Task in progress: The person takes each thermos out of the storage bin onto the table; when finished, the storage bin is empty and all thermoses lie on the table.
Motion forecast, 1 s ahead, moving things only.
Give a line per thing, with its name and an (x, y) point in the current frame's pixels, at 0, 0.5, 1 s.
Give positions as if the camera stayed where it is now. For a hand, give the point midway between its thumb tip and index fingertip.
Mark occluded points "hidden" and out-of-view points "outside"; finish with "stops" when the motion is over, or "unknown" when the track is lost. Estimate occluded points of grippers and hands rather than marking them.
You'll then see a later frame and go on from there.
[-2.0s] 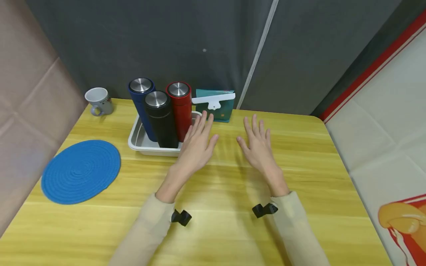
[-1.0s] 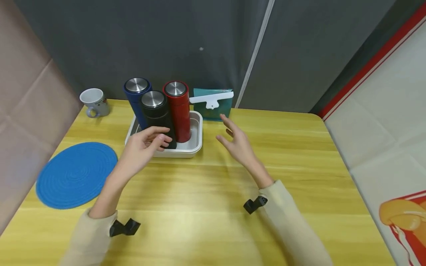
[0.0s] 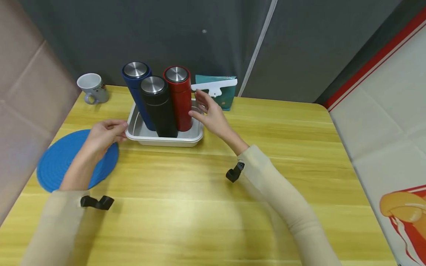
right hand: (191, 100) (182, 97) (181, 97)

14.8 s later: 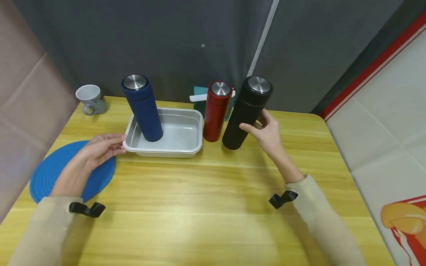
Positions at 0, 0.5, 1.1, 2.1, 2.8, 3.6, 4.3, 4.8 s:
right hand: (244, 115) (246, 115) (241, 114) (240, 114) (241, 116) (254, 123) (230, 141) (198, 134)

